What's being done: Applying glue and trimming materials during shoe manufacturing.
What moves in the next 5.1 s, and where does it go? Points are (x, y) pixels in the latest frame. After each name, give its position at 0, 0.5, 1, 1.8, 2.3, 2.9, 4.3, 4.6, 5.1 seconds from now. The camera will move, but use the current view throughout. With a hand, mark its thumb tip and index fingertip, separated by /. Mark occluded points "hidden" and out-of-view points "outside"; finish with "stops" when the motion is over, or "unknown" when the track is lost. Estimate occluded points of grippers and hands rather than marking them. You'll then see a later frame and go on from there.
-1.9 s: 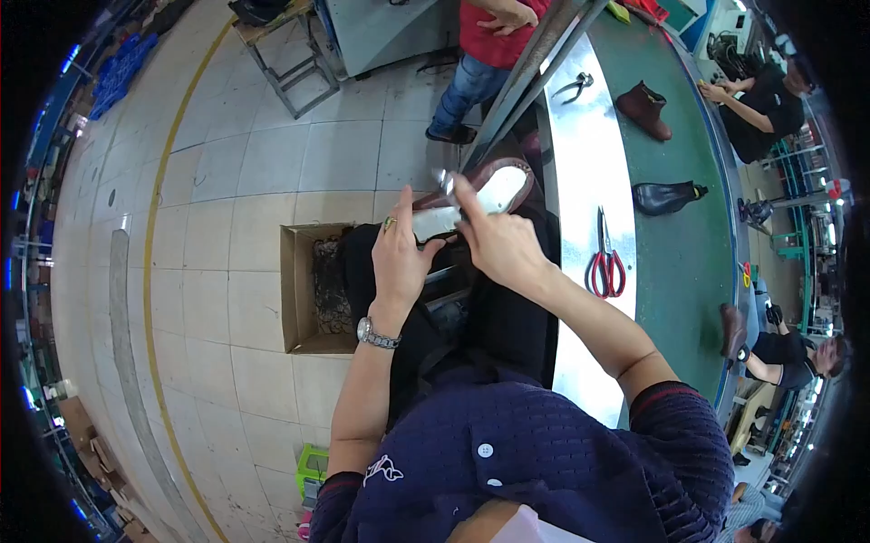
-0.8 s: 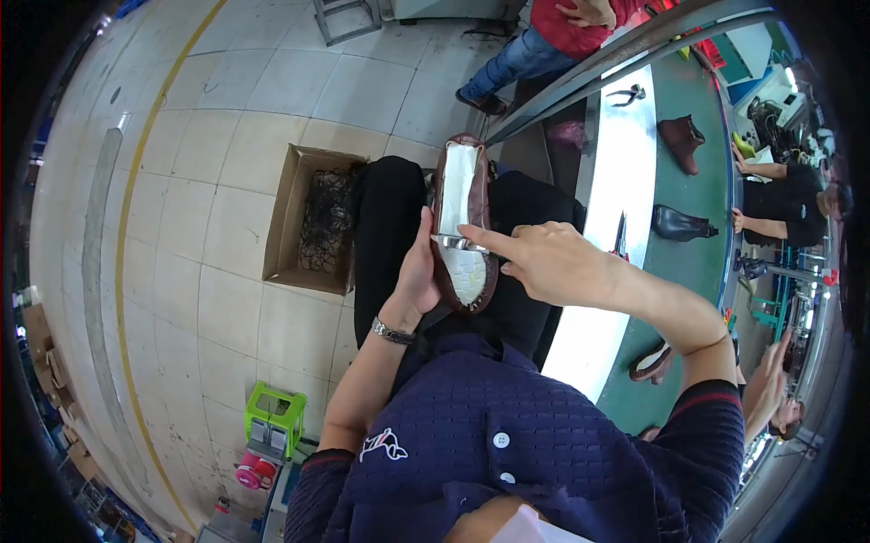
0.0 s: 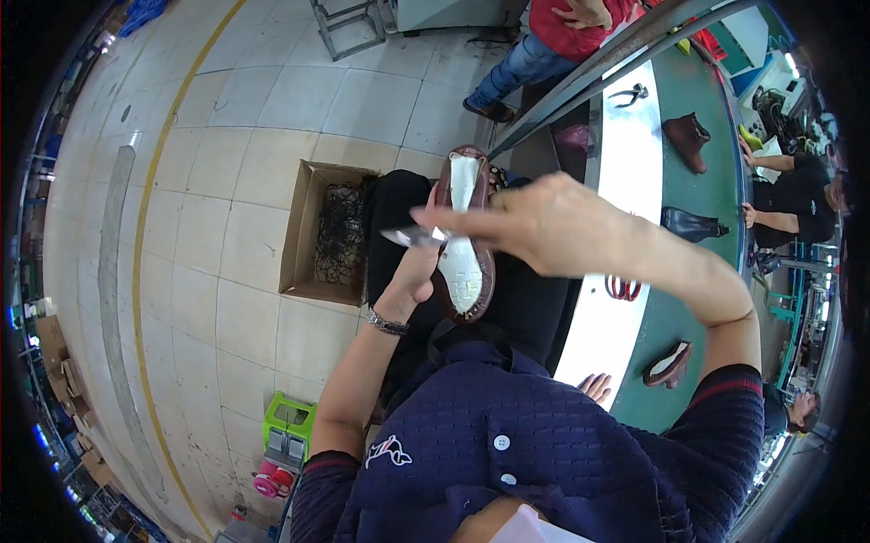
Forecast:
brown leather ankle boot: (465, 233) (464, 238) (463, 239) (460, 237) (465, 238) (464, 240) (462, 242) (492, 241) (492, 308)
green-handled lasting pliers: (446, 235) (471, 176) (463, 202) (475, 278) (446, 248) (466, 240) (501, 199) (583, 283) (527, 352)
left hand: (456, 218)/(449, 194) (460, 216)/(450, 185) (467, 238)/(455, 199) (428, 245)/(454, 228) (449, 258)/(447, 234) (443, 262)/(447, 234) (469, 224)/(461, 204) (497, 310)/(471, 209) (483, 311)/(485, 266)
right hand: (505, 237)/(435, 201) (485, 191)/(447, 151) (487, 228)/(451, 185) (512, 270)/(454, 271) (481, 257)/(422, 224) (481, 257)/(441, 210) (499, 219)/(488, 173) (573, 290)/(566, 278) (520, 341)/(509, 361)

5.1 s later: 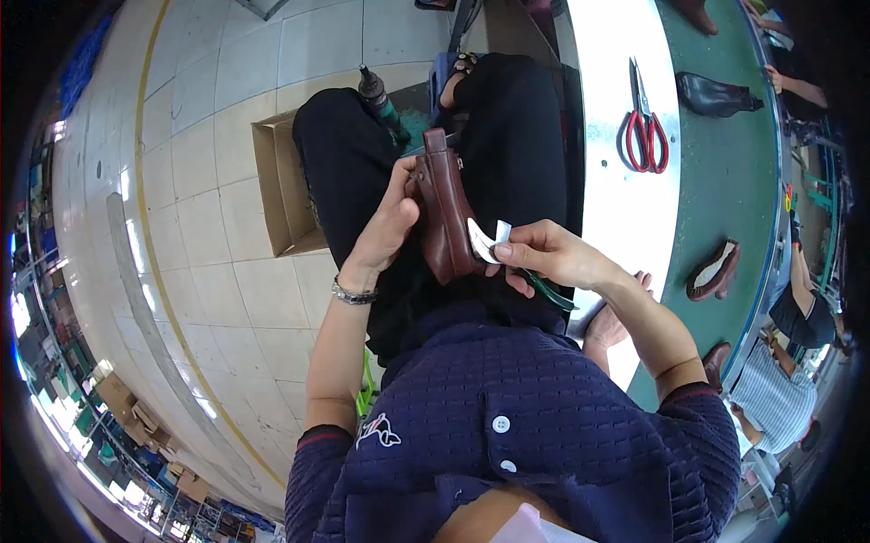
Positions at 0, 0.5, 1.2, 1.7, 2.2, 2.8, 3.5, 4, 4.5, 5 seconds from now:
brown leather ankle boot: (446, 210) (450, 235) (451, 224) (448, 217) (447, 189) (455, 209) (466, 223) (466, 222) (659, 131) (711, 229)
green-handled lasting pliers: (514, 261) (508, 278) (510, 269) (512, 260) (510, 247) (614, 193) (622, 212) stops
left hand: (420, 220)/(430, 159) (441, 194)/(450, 190) (432, 177)/(453, 177) (432, 164)/(453, 174) (426, 135)/(454, 151) (431, 166)/(462, 160) (459, 194)/(467, 172) (452, 278)/(378, 72) outside unknown
right hand: (497, 248)/(496, 276) (479, 284)/(528, 304) (475, 250)/(520, 296) (468, 248)/(523, 288) (480, 223)/(507, 273) (616, 208)/(625, 187) (464, 278)/(491, 227) (523, 293)/(530, 200) (645, 223)/(675, 183) (700, 221)/(723, 230)

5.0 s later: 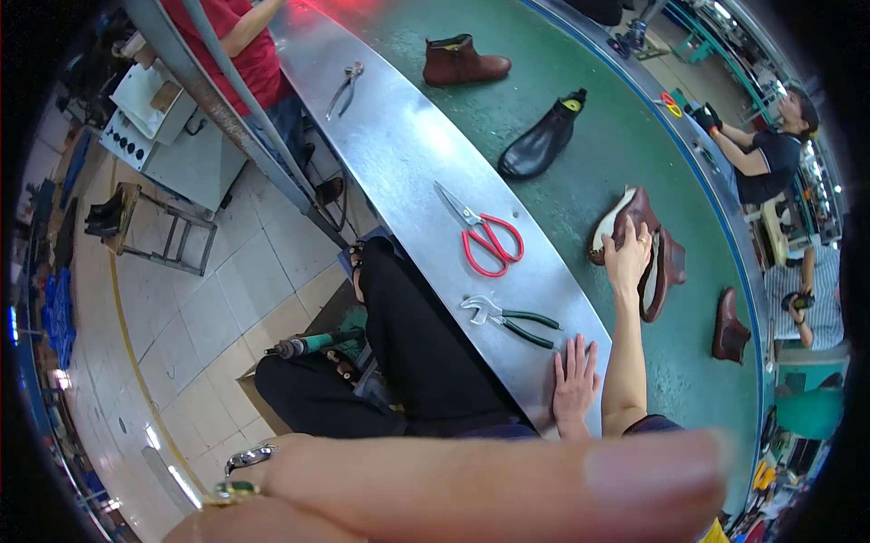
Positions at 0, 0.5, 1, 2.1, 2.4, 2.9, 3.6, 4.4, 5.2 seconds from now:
brown leather ankle boot: (623, 224) (637, 234) stops
brown leather ankle boot: (462, 62) (464, 61) (462, 78) (356, 403) (372, 401) (361, 381) (292, 401) (290, 389) (294, 392)
green-handled lasting pliers: (507, 319) (507, 319) (507, 319) (507, 319) (507, 319) (507, 319) (502, 326) (229, 377) (219, 389)
left hand: (122, 529)/(129, 523) (97, 492)/(130, 488) (232, 393)/(257, 367) (408, 443)/(336, 384) (415, 444)/(355, 384) (402, 429)/(342, 373) (257, 382)/(277, 365) (241, 356)/(242, 330) (242, 354)/(243, 331)
right hand: (602, 236)/(626, 220) (432, 85)/(444, 68) (455, 56)/(462, 56) (323, 373)/(319, 363) (362, 371)/(349, 355) (372, 359)/(354, 329) (503, 312)/(499, 304) (267, 370)/(273, 329) (292, 379)/(268, 340)

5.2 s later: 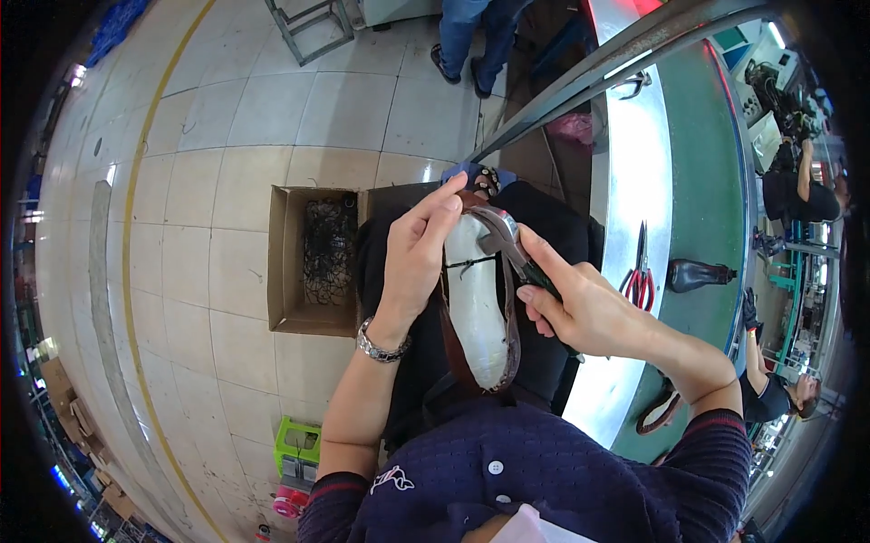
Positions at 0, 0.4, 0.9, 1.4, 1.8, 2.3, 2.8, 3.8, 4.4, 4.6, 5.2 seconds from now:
brown leather ankle boot: (478, 292) (473, 288) (473, 286) (459, 287) (443, 276) (439, 276) (458, 277) (453, 278) (445, 278) (442, 280) (500, 256)
green-handled lasting pliers: (522, 261) (548, 230) (563, 222) (523, 248) (631, 315) (622, 332) (622, 332) (622, 332) (622, 332) (622, 333) (640, 317)
red-handled scissors: (640, 271) (640, 271) (640, 271) (640, 271) (640, 271) (637, 277) (606, 343) (639, 291) (656, 292) stops
thin black band: (469, 262) (469, 262) (469, 262) (469, 262) (469, 262) (469, 262) (469, 262) (436, 249) hidden hidden hidden
left hand: (456, 206)/(468, 181) (452, 205)/(460, 181) (453, 212)/(458, 179) (451, 224)/(438, 175) (433, 196)/(432, 175) (439, 189)/(437, 173) (430, 256)/(406, 217) (433, 244)/(430, 240) (340, 287)/(299, 268) (435, 296)/(408, 315) (508, 303)/(481, 307)
right hand: (527, 292)/(515, 226) (549, 262)/(541, 179) (527, 239)/(532, 145) (512, 268)/(499, 201) (599, 322)/(622, 296) (633, 294)/(643, 288) (636, 358)/(572, 350) (628, 294)/(636, 285) (635, 299)/(644, 289) (608, 308)/(630, 295) (612, 307)/(618, 293)

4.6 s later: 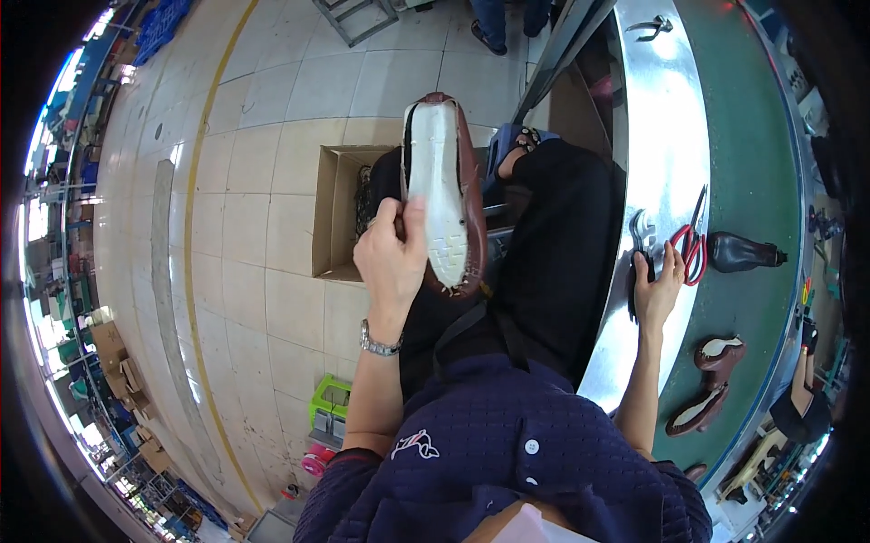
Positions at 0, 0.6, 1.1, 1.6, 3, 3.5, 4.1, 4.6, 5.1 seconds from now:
brown leather ankle boot: (444, 195) (498, 169) (503, 102) (500, 115) (510, 118) (502, 123) (495, 128) (506, 125) (526, 122)
green-handled lasting pliers: (640, 258) (661, 241) (686, 208) (610, 85) (581, 75) (645, 113) (610, 61) (591, 65) (605, 97)
left hand: (426, 199)/(405, 223) (498, 207)/(471, 211) (522, 61)/(511, 62) (529, 147)/(502, 55) (534, 147)/(526, 94) (559, 152)/(550, 78) (559, 150)/(534, 93) (564, 152)/(544, 103) (507, 118)/(502, 86)
right hand: (643, 255)/(668, 243) (646, 254)/(655, 241) (640, 222)/(648, 192) (572, 119)/(549, 83) (581, 138)/(572, 90) (602, 146)/(590, 130) (593, 117)/(585, 59) (586, 120)/(584, 65) (587, 146)/(575, 100)

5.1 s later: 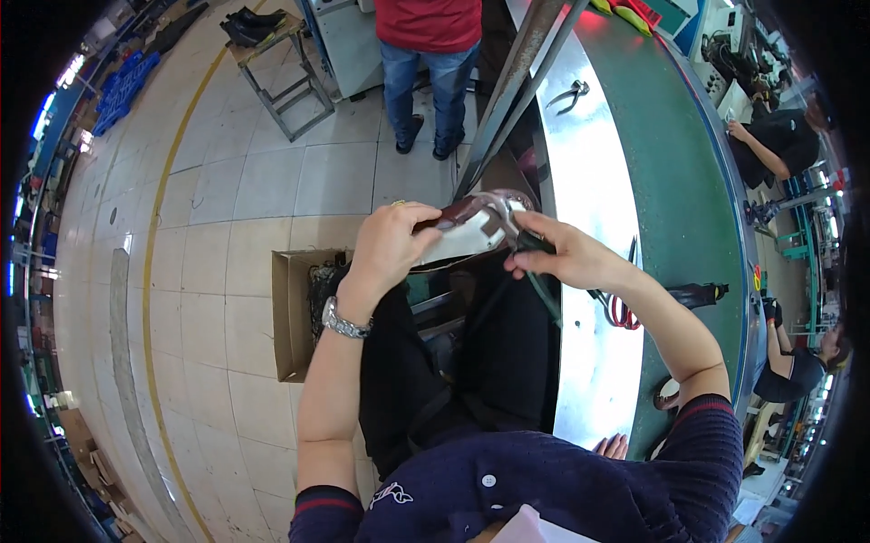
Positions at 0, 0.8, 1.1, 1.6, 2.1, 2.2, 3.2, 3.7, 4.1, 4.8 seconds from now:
brown leather ankle boot: (462, 231) (454, 231) (453, 231) (443, 232) (446, 232) (441, 238) (412, 309) (415, 307) (413, 314) (406, 312)
green-handled lasting pliers: (526, 244) (478, 221) (464, 227) (456, 211) (441, 237) (457, 197) (420, 326) (432, 327) (390, 246) (397, 264)
left hand: (446, 236)/(439, 205) (434, 263)/(433, 222) (435, 263)/(433, 231) (412, 270)/(402, 216) (412, 275)/(404, 224) (408, 277)/(407, 221) (397, 333)/(383, 307) (390, 288)/(394, 258) stops
right hand: (518, 252)/(504, 208) (496, 243)/(476, 193) (481, 241)/(468, 185) (464, 244)/(456, 178) (457, 251)/(439, 200) (472, 222)/(459, 174) (447, 349)/(411, 309) (460, 344)/(415, 305) (419, 255)/(371, 232) (425, 277)/(379, 248)

